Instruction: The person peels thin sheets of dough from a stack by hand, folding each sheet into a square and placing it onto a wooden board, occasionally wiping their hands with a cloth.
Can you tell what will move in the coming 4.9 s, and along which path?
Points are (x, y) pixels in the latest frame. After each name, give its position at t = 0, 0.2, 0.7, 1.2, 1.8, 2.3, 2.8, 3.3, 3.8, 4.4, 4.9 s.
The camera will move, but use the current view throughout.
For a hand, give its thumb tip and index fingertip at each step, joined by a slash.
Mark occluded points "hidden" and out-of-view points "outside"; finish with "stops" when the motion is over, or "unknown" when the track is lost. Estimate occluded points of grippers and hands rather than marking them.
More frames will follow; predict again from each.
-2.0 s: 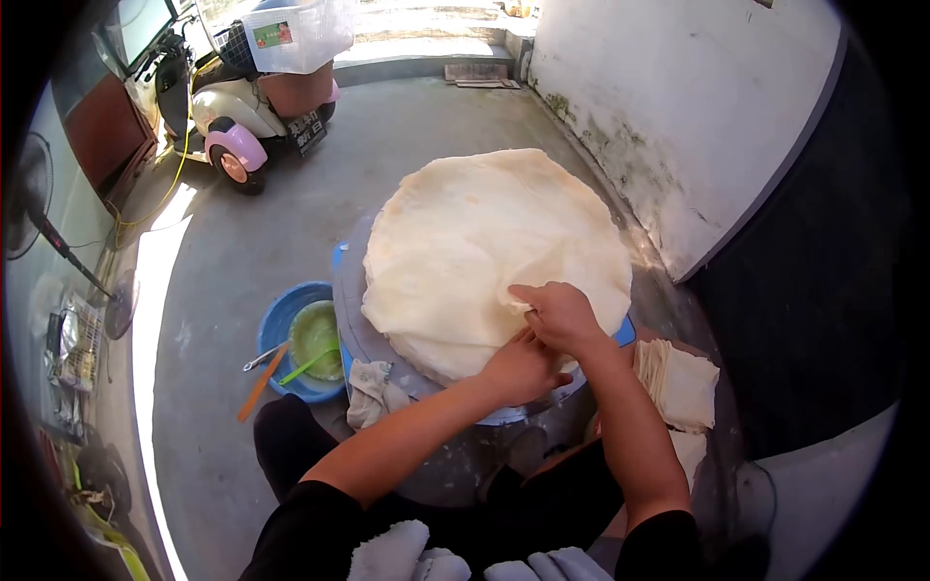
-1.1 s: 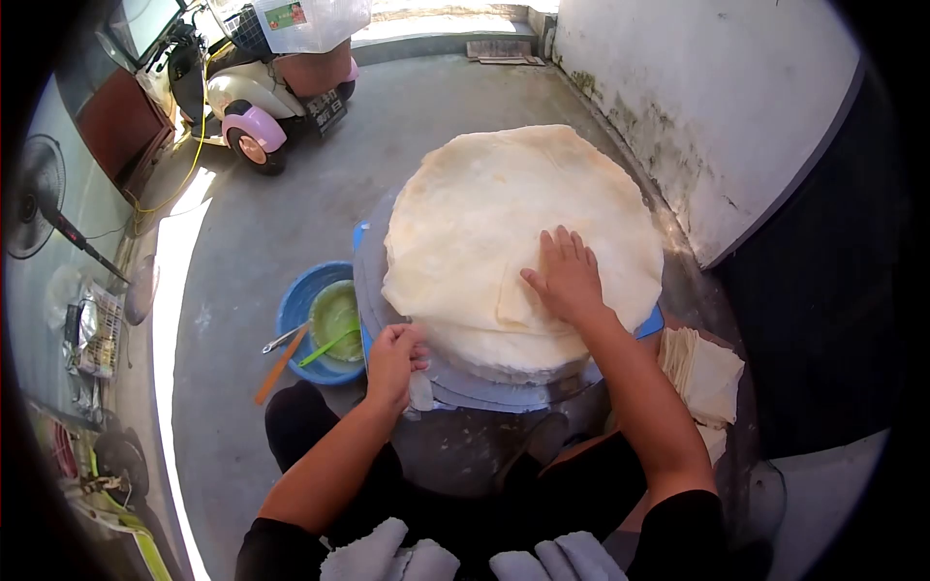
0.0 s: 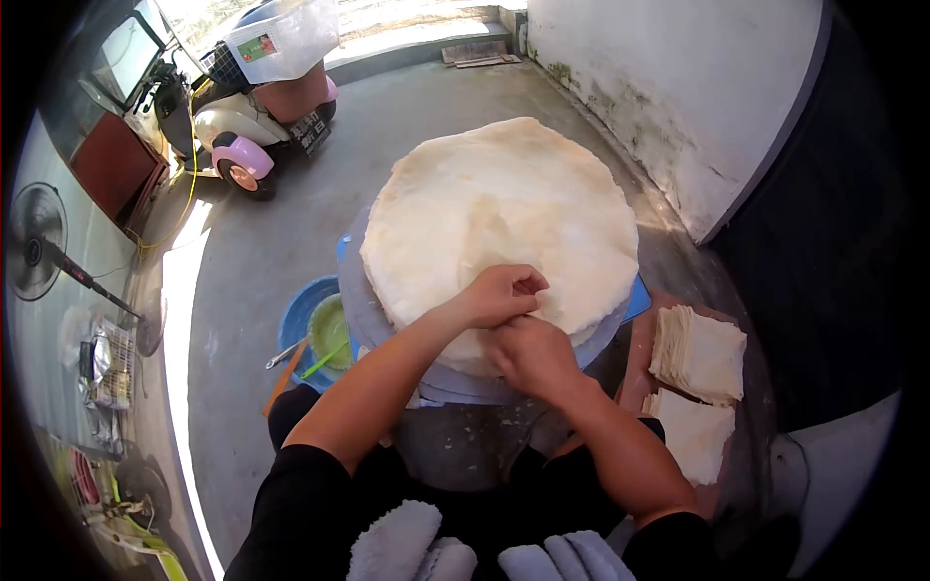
thin pale dough sheet: (511, 254) (508, 257) (496, 262) (498, 258) (502, 258) (504, 262) (731, 374) (729, 426) (695, 448) stops
left hand: (534, 299)/(540, 286) (529, 306)/(540, 290) (532, 339)/(549, 298) (508, 275)/(494, 232) (492, 315)/(493, 284) (468, 320)/(483, 299) (439, 349)/(451, 318) (449, 346)/(459, 321) (446, 346)/(456, 323) (407, 329)/(412, 305) (231, 411)/(230, 394)
right hand: (495, 347)/(498, 323) (536, 262)/(547, 251) (476, 218)/(475, 209) (536, 266)/(541, 264) (545, 281)/(567, 273) (534, 271)/(536, 273) (760, 385)/(749, 359) (709, 450)/(716, 444) (667, 456)/(660, 461) (673, 390)/(666, 391) (413, 388)/(412, 380)

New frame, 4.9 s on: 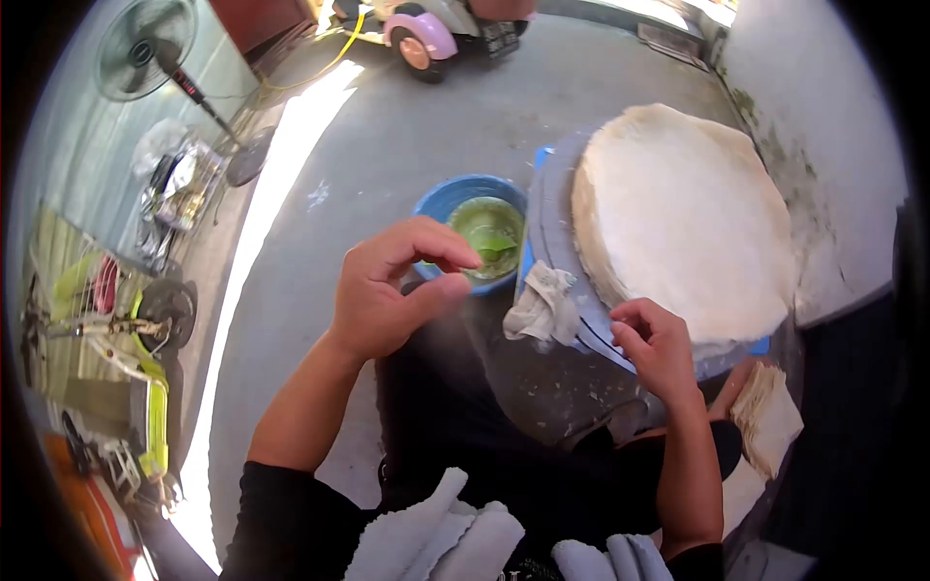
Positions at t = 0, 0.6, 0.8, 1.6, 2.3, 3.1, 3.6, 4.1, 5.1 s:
off-white wiping cloth: (543, 305) (543, 305) (543, 305) (543, 305) (543, 305) (586, 337) (599, 379) outside (586, 563)
left hand: (459, 271)/(458, 248) (173, 563)/(141, 520) outside/(135, 548) (164, 556)/(130, 527) (478, 319)/(495, 275) (563, 332)/(566, 322) (556, 300)/(587, 309) unknown
right hand: (618, 327)/(616, 318) (604, 207)/(602, 212) (603, 196)/(602, 201) (689, 259)/(689, 269) (609, 320)/(611, 305) (604, 317)/(603, 321) (651, 392)/(634, 375) outside outside

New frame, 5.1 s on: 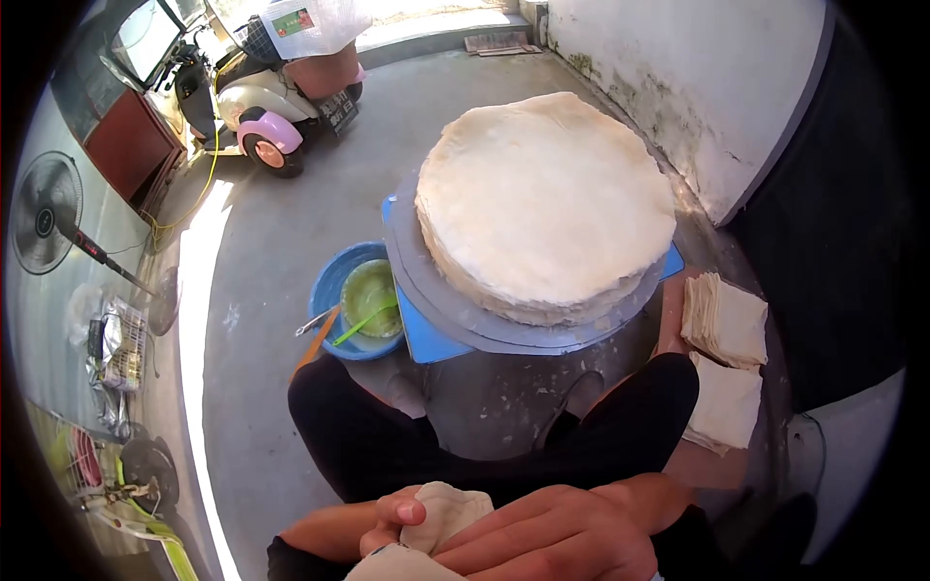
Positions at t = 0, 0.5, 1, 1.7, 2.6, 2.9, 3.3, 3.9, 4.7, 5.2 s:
off-white wiping cloth: (429, 535) (459, 520) (631, 498) (415, 399) (453, 334) (436, 327) stops
left hand: outside outside outside (394, 419)/(388, 400) (469, 299)/(452, 305) (507, 321)/(499, 313) (511, 344)/(504, 330) (524, 228)/(493, 247) (505, 280)/(511, 266) (508, 283)/(501, 277)
right hand: outside/(450, 572) outside (520, 568)/(498, 561) (432, 424)/(420, 401) (652, 329)/(653, 325) unknown

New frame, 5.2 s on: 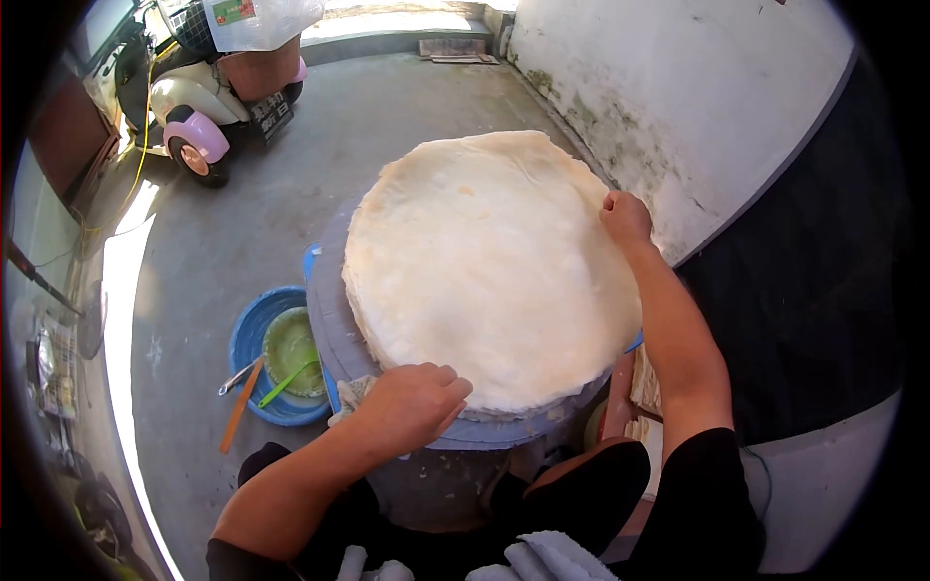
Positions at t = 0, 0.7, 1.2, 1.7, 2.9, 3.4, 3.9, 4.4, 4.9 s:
thin pale dough sheet: (491, 267) (487, 269) (499, 298) (498, 325) (514, 361) (573, 100) (498, 346) (466, 280) (473, 287)
left hand: (460, 405)/(452, 399) (444, 388)/(449, 370) (356, 289)/(357, 241) (386, 391)/(404, 339) (221, 255)/(224, 172) outside (383, 476)/(392, 473) (342, 328)/(345, 325) (365, 368)/(364, 359)
right hand: (605, 213)/(608, 212) (562, 232)/(560, 227) (512, 477)/(484, 454) (566, 542)/(542, 537) (839, 234)/(829, 227) (822, 204)/(815, 180) (649, 404)/(636, 400) (527, 199)/(520, 179) (586, 279)/(596, 259)

